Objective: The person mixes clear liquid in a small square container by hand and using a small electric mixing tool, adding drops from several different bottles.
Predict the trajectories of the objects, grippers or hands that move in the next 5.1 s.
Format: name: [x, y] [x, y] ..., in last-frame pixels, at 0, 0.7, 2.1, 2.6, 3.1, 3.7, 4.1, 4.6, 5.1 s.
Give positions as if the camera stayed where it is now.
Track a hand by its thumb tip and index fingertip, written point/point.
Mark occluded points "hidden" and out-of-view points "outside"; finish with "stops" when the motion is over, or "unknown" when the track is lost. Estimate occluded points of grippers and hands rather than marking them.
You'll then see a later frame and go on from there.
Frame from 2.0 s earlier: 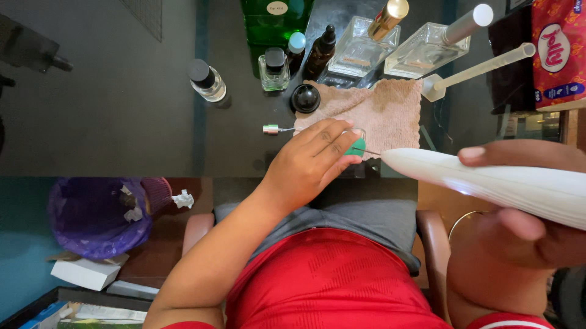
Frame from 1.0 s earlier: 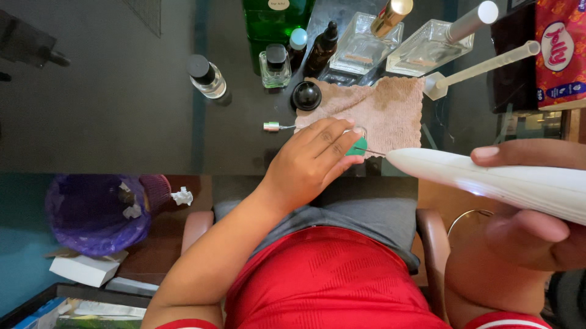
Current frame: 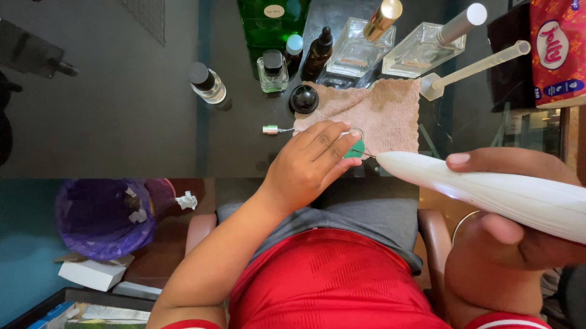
white electric mixing tool: [482, 188] [485, 189] [481, 189] [485, 192] [469, 188] [469, 188] [471, 189] [474, 194] [467, 197]
right hand: [495, 221]/[462, 178] [498, 223]/[464, 184] [498, 232]/outside [500, 227]/outside [476, 223]/[568, 203] [477, 226]/[572, 198] [482, 231]/[573, 204] [474, 234]/[553, 183] [470, 229]/[452, 167]

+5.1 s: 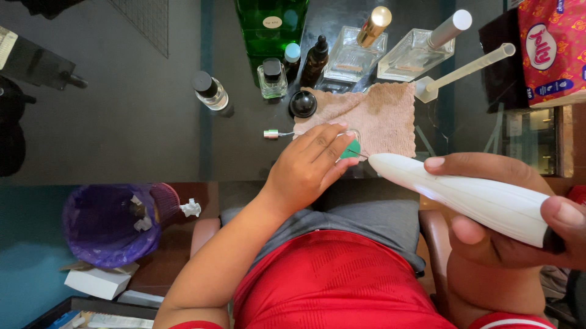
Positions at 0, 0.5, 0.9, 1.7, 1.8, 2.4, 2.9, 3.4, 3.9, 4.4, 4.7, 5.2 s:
right hand: [459, 220]/[442, 164] [467, 222]/[449, 166] [455, 222]/[528, 171] [459, 217]/[449, 167] [464, 219]/[447, 163] [467, 225]/[447, 168] [461, 218]/[447, 166] [467, 213]/[444, 159] [465, 209]/[443, 158] [468, 211]/[442, 157] [485, 202]/[445, 155] [461, 224]/[451, 165]

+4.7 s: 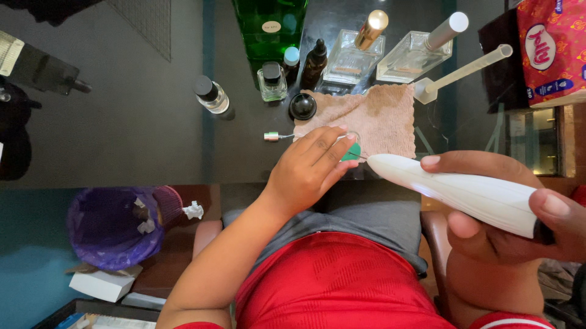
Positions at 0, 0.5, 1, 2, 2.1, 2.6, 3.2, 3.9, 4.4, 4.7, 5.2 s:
right hand: [482, 201]/[442, 155] [459, 223]/[448, 165] [459, 222]/[443, 163] [452, 225]/[540, 216] [463, 225]/[445, 173] [543, 206]/[442, 170] [451, 222]/[471, 183] [446, 216]/[538, 208] [445, 219]/[531, 218] [452, 221]/[536, 228] [450, 219]/[449, 173]

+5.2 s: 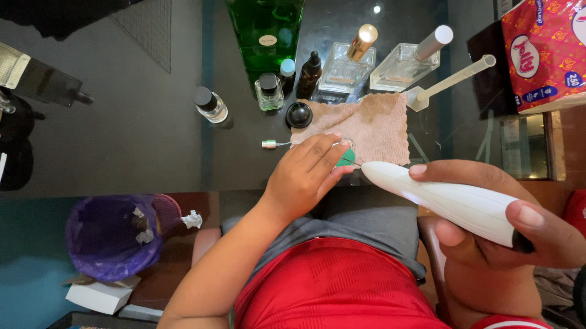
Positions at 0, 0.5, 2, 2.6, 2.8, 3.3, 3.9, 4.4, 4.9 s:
right hand: [438, 220]/[436, 176] [460, 214]/[426, 173] [432, 218]/[503, 218] [434, 221]/[501, 212] [435, 218]/[507, 216] [437, 220]/[508, 222] [439, 223]/[512, 223] [443, 223]/[516, 225] [446, 226]/[524, 231]

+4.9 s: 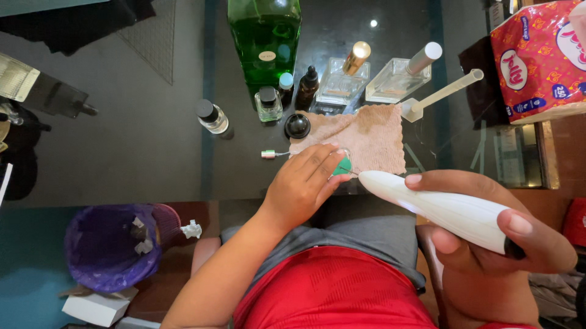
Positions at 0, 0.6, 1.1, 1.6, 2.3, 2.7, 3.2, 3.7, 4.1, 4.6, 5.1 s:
right hand: [434, 233]/[503, 236] [428, 227]/[491, 221] [432, 228]/[496, 225] [433, 234]/[498, 233] [433, 235]/[496, 227] [430, 227]/[496, 229] [436, 228]/[497, 241] [431, 226]/[493, 228] [431, 227]/[499, 229] [432, 233]/[493, 224] [438, 230]/[503, 220]

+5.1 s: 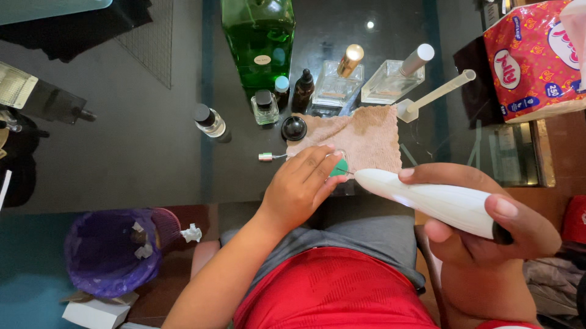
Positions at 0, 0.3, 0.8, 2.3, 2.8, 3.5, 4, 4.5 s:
white electric mixing tool: [425, 197] [428, 199] [433, 203] [427, 199] [418, 193] [416, 191] [444, 178] [427, 169]
right hand: [431, 229]/[492, 218] [434, 229]/[495, 217] [443, 230]/[504, 222] [437, 230]/[497, 219] [426, 226]/[484, 219] [422, 222]/[482, 215] [459, 205]/[531, 167] [439, 189]/[498, 158]

